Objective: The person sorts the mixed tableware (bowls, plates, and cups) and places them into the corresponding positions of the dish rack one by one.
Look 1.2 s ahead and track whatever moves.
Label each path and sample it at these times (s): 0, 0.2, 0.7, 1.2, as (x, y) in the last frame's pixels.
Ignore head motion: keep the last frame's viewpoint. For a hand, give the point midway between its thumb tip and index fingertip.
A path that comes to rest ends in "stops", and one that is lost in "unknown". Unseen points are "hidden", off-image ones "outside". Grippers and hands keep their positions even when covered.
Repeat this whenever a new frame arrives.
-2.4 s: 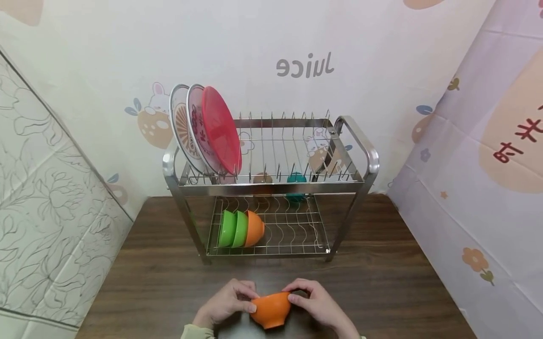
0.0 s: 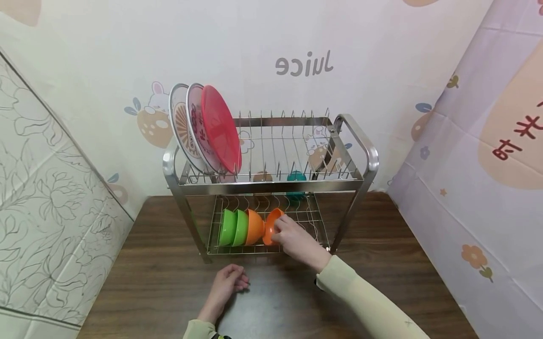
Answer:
orange bowl: (271, 226) (269, 226) (261, 222) (262, 220)
right hand: (285, 239) (279, 238) (268, 242) (268, 243)

